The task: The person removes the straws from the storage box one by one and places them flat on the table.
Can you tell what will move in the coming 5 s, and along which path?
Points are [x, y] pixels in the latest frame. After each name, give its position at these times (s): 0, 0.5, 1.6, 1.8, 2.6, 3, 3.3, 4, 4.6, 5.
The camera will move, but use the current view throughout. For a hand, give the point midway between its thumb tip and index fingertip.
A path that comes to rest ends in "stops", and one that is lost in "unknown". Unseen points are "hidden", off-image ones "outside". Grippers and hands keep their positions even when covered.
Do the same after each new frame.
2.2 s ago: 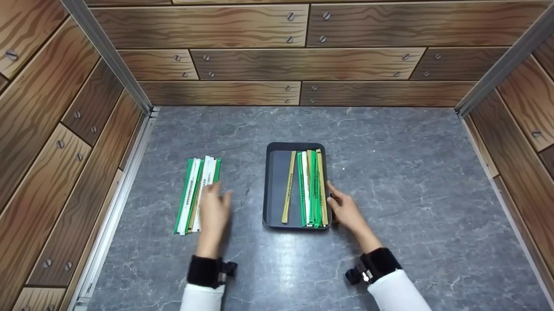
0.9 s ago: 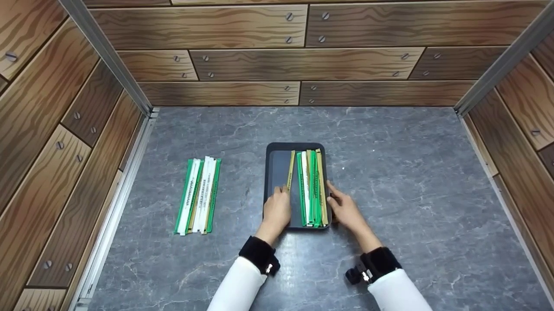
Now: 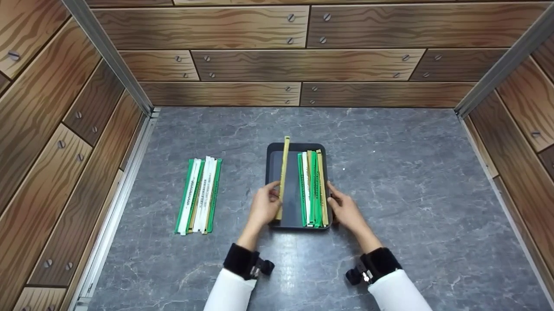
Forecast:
gold wrapped straw: [283, 178] [235, 172] [195, 193] stops
white wrapped straw: [307, 187] [307, 187] [307, 187] [307, 187] [307, 187] [307, 187] [307, 187] [297, 186] [294, 186] [283, 178]
left hand: [286, 194] [244, 192] [200, 211] [199, 209] [288, 198] [318, 204] [319, 205] [301, 206] [297, 202] [289, 196]
right hand: [335, 193] [334, 192] [334, 193] [334, 193] [335, 192] [334, 193] [334, 193] [335, 193] [335, 177] [335, 178]

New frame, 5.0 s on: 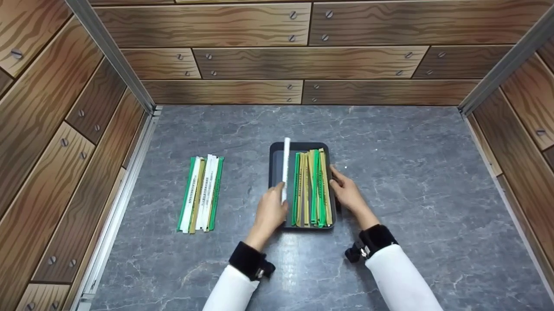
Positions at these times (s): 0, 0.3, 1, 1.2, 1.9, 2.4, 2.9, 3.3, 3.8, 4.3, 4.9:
white wrapped straw: [285, 176] [242, 174] [201, 189] [203, 191] stops
green wrapped straw: [295, 189] [295, 189] [295, 189] [295, 189] [295, 189] [295, 189] [292, 191] [291, 191] [291, 191] [286, 188] [282, 182]
left hand: [291, 194] [252, 192] [209, 205] [209, 206] [216, 200] [278, 206] [295, 202] [297, 205] [297, 208] [292, 209] [283, 202]
right hand: [337, 176] [340, 178] [338, 180] [338, 180] [338, 182] [338, 193] [334, 190] stops

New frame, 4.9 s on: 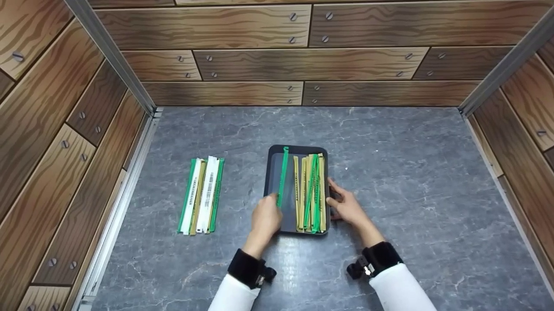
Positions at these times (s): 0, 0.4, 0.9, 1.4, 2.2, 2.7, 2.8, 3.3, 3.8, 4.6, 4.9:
green wrapped straw: [282, 184] [246, 182] [221, 195] [219, 194] [225, 196] stops
gold wrapped straw: [297, 193] [297, 193] [297, 193] [297, 193] [297, 193] [297, 193] [297, 192] [292, 192] [293, 188] [253, 178] [228, 183]
left hand: [283, 204] [250, 201] [227, 211] [225, 210] [267, 196] [302, 198] [303, 199] [297, 202] [297, 207] [259, 192] [234, 200]

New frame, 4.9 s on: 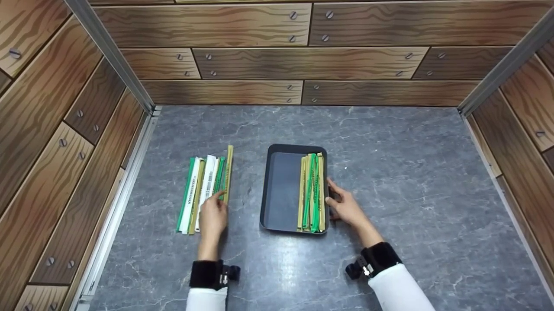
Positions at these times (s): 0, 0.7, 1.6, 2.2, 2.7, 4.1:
gold wrapped straw: [227, 182] [215, 194] stops
gold wrapped straw: [301, 193] [301, 193] [301, 193] [301, 193] [300, 191] [282, 190]
left hand: [233, 199] [221, 209] [235, 203] [302, 200] [309, 208] [288, 206]

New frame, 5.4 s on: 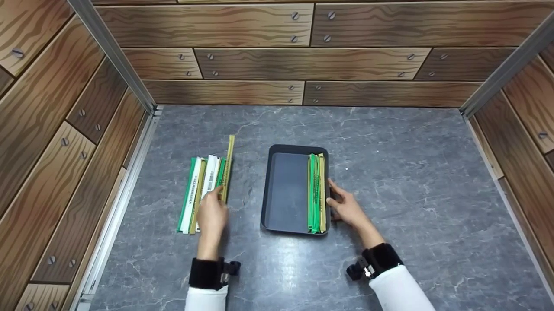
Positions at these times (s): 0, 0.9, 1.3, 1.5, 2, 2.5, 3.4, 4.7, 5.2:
gold wrapped straw: [227, 175] [220, 192] stops
green wrapped straw: [312, 194] [312, 194] [312, 194] [312, 194] [311, 193] [299, 190] [288, 189] [268, 182] [215, 190]
left hand: [231, 197] [225, 205] [256, 197] [295, 197] [327, 212] [312, 208] [292, 207] [274, 196] [227, 202]

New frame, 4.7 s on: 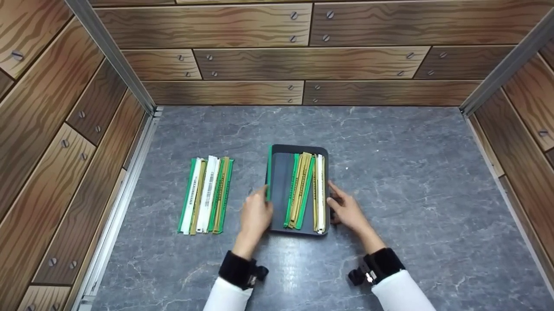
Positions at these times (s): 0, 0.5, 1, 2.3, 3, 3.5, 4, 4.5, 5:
green wrapped straw: [268, 182] [215, 191] [208, 193] stops
green wrapped straw: [291, 191] [291, 191] [291, 191] [291, 191] [291, 189] [289, 189] [285, 189] [265, 172] [220, 185]
left hand: [274, 196] [227, 203] [215, 207] [295, 198] [295, 200] [296, 205] [293, 202] [272, 186] [232, 197]

